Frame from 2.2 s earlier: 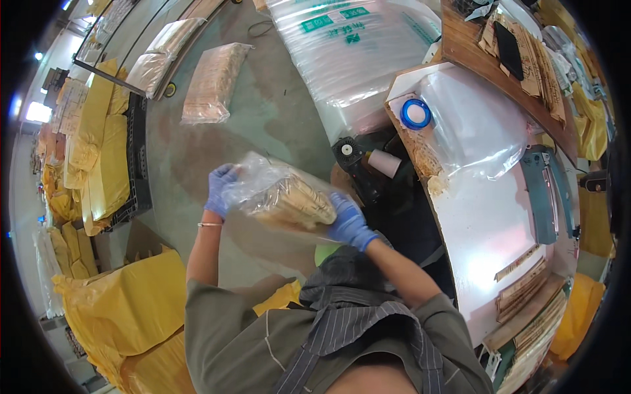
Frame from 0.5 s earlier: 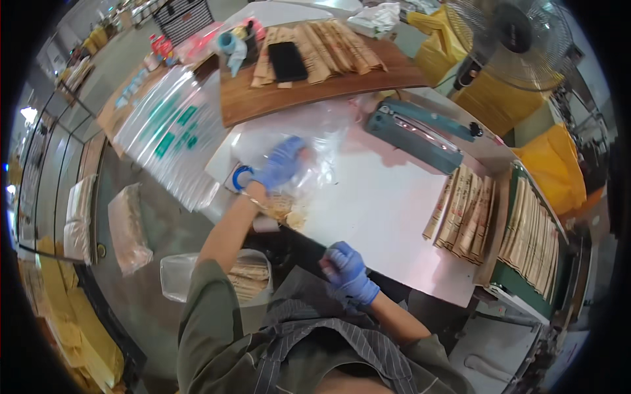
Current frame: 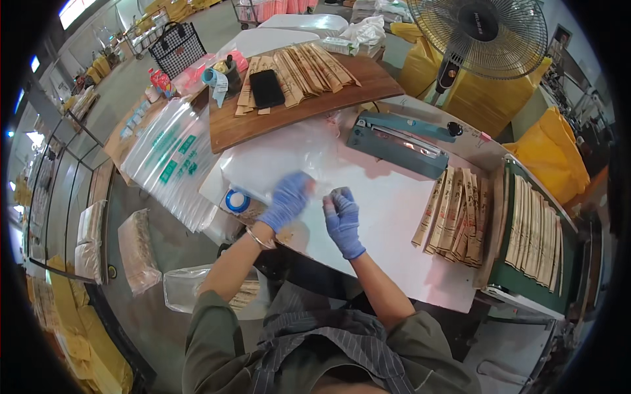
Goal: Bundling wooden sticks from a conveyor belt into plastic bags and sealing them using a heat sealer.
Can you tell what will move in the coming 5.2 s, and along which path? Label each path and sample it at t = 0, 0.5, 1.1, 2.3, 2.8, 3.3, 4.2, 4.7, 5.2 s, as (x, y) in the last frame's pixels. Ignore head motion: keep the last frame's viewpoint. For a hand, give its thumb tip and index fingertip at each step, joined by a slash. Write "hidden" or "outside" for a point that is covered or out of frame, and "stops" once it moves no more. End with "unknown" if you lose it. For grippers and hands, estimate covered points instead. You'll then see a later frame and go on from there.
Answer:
bundle of paper-wrapped sticks: (454, 215) (454, 215) (459, 212) (438, 192) (426, 215) (354, 287) (418, 208) (426, 219) (421, 206)
small clear plastic bag: (301, 167) (322, 168) (318, 171) (318, 171) (318, 171) (306, 178) (421, 216) (435, 212) (423, 197)
left hand: (315, 189)/(312, 190) (316, 181)/(316, 162) (452, 200)/(446, 185) (432, 227)/(430, 153) (423, 245)/(435, 194) (297, 198)/(292, 185) (385, 181)/(384, 176) (434, 214)/(436, 185) (424, 175)/(423, 167)
right hand: (326, 201)/(329, 201) (379, 215)/(388, 214) (510, 205)/(518, 206) (444, 222)/(464, 186) (434, 229)/(454, 181) (363, 229)/(347, 227) (458, 243)/(463, 238) (454, 210)/(463, 205) (448, 105)/(448, 104)

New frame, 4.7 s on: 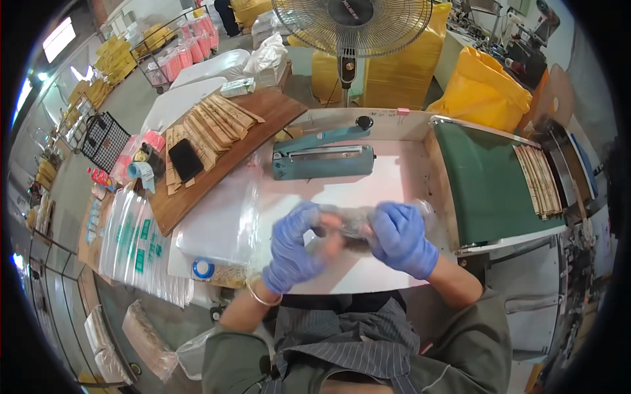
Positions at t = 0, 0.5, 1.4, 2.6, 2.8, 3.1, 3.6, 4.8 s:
bundle of paper-wrapped sticks: (350, 234) (360, 209) (331, 214) (307, 243) (296, 221) stops
small clear plastic bag: (350, 229) (358, 201) (330, 210) (308, 240) (296, 221) stops
teal heat sealer: (322, 157) (307, 156) (320, 156) stops
bundle of paper-wrapped sticks: (537, 180) (537, 180) (537, 180) (537, 180) (537, 180) (537, 180) (537, 180) (462, 199)
small clear plastic bag: hidden (224, 211) (234, 228) (249, 243) (269, 234) (270, 196) (278, 210) (284, 210)
left hand: (349, 231)/(338, 206) (349, 182)/(347, 174) (239, 247)/(238, 242) (297, 245)/(283, 218) (262, 221)/(245, 198) (262, 223)/(260, 204) (311, 259)/(307, 243) (404, 205)/(400, 188)
right hand: (368, 219)/(374, 211) (344, 108)/(344, 107) (360, 159)/(359, 152) (304, 252)/(302, 235) (301, 248)/(302, 228) (295, 180)/(304, 144) (356, 287)/(354, 275) (537, 186)/(543, 186)

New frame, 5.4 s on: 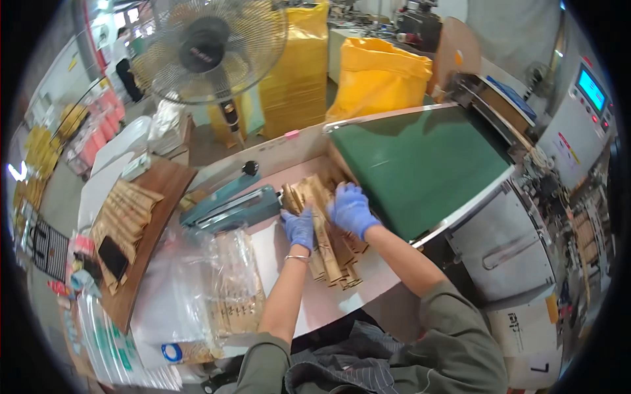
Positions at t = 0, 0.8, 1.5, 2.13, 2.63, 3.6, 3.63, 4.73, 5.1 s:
bundle of paper-wrapped sticks: (237, 284) (237, 284) (237, 284) (237, 284) (237, 284) (237, 284) (237, 284) (237, 284) (245, 296)
small clear plastic bag: (237, 284) (237, 284) (237, 284) (237, 284) (237, 284) (237, 284) (237, 284) (237, 284) (245, 296)
teal heat sealer: (232, 206) (232, 206) (232, 206) (232, 206) (232, 206) (232, 206) (232, 206) (207, 207) (224, 211)
bundle of paper-wrapped sticks: (325, 231) (232, 277) (260, 376) (254, 387) (307, 374) (255, 324) (266, 322) (225, 256) (214, 274)
small clear plastic bag: (212, 276) (212, 276) (212, 276) (205, 309) (308, 304) (292, 260) (301, 259) (247, 250) (239, 265)
left hand: (311, 200)/(286, 204) (295, 296)/(245, 220) (272, 306)/(269, 298) (231, 330)/(228, 312) (311, 312)/(319, 298) (228, 271)/(225, 250) (238, 273)/(234, 248) (222, 236)/(226, 235) (223, 252)/(221, 250)
right hand: (337, 197)/(349, 188) (301, 291)/(297, 206) (291, 303)/(279, 303) (238, 317)/(231, 322) (286, 284)/(274, 283) (317, 223)/(320, 218) (318, 221)/(324, 217) (222, 158)/(219, 155) (263, 173)/(259, 171)

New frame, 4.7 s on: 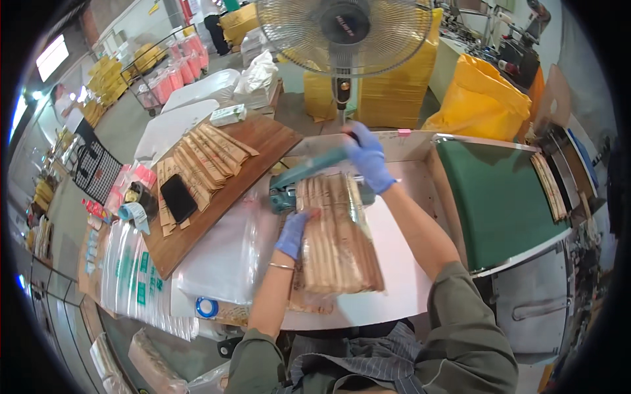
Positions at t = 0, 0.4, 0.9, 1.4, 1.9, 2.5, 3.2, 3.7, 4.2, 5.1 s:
large clear plastic sack: (210, 381) (210, 381) (210, 381) (210, 381) (258, 390) outside (245, 384) outside outside (216, 390)
bundle of paper-wrapped sticks: (306, 295) (306, 301) (306, 307) (183, 391) outside outside (231, 393) outside outside (226, 388)
small clear plastic bag: (306, 295) (305, 301) (305, 309) outside outside outside outside outside outside hidden
teal heat sealer: (314, 179) (324, 186) stops
bundle of paper-wrapped sticks: (337, 236) (318, 249) (316, 287) (178, 371) outside outside (230, 385) outside outside (226, 385)
small clear plastic bag: (337, 231) (320, 244) (320, 276) (171, 354) outside (208, 390) (235, 380) outside outside hidden
small clear plastic bag: hidden hidden hidden hidden (215, 281) (215, 281) (215, 281) (215, 281) (215, 281) (232, 265)
left hand: (316, 211)/(318, 211) (308, 226)/(304, 223) (309, 291)/(300, 278) (192, 373)/(183, 351) (221, 392)/(212, 384) (209, 383)/(216, 378) (219, 389)/(203, 371) outside (196, 380)/(198, 384) (247, 274)/(246, 273)
right hand: (347, 137)/(344, 133) (371, 162)/(368, 159) (350, 269)/(360, 263) (243, 371)/(229, 325) (233, 384)/(217, 375) (252, 384)/(235, 367) (262, 383)/(245, 367) outside outside (295, 335)/(292, 324)

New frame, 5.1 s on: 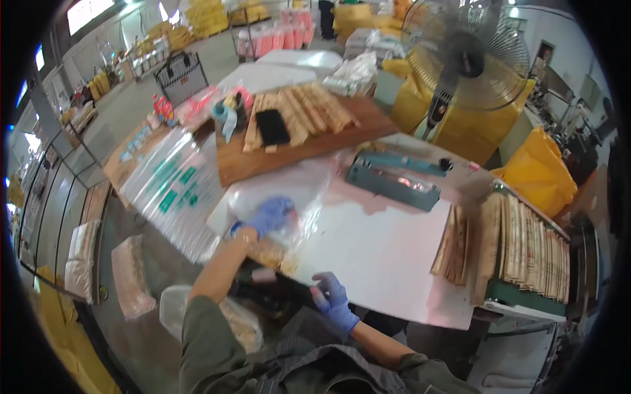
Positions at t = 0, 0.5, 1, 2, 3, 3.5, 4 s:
bundle of paper-wrapped sticks: (527, 248) (527, 248) (527, 248) (506, 241) (471, 221) (419, 293) (361, 310)
small clear plastic bag: (291, 202) (323, 199) (336, 197) (332, 213) (332, 213) (332, 213) (328, 220)
left hand: (298, 217)/(296, 217) (316, 203)/(310, 198) (306, 236)/(320, 212) (453, 230)/(447, 220) (425, 268)/(429, 186) (408, 270)/(419, 269) (319, 257)/(332, 239)
right hand: (316, 291)/(317, 280) (343, 226)/(342, 232) (351, 206)/(373, 185) (523, 239)/(527, 241) (431, 264)/(460, 213) (426, 251)/(412, 226) (354, 254)/(340, 256)

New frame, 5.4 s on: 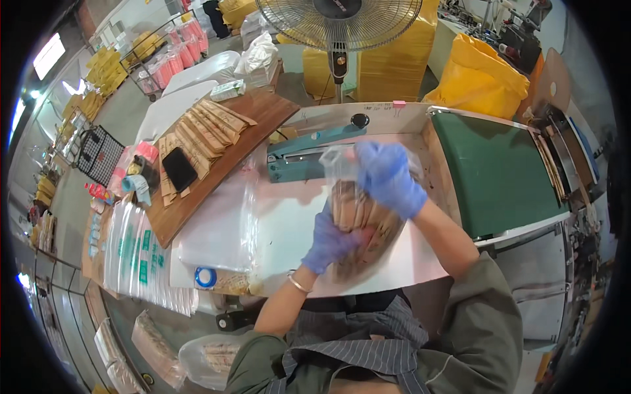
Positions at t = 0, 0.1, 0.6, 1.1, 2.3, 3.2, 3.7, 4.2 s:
bundle of paper-wrapped sticks: (365, 225) (371, 226) (327, 218) (326, 215) (302, 238) stops
small clear plastic bag: (362, 212) (369, 211) (326, 213) (323, 210) (303, 235) stops
small clear plastic bag: (219, 222) (219, 222) (219, 222) (219, 222) (270, 235) (284, 223) hidden hidden
left hand: (369, 231)/(353, 197) (378, 208)/(366, 187) (313, 189)/(311, 183) (307, 245)/(299, 235) (256, 237)/(241, 217) (359, 206)/(362, 198) (349, 203)/(352, 198) (349, 206)/(351, 201)
right hand: (354, 158)/(365, 159) (367, 124)/(375, 125) (361, 131)/(360, 132) (363, 130)/(362, 128) (299, 256)/(299, 246) (424, 271)/(432, 260) (416, 264)/(428, 251) (414, 264)/(425, 251)

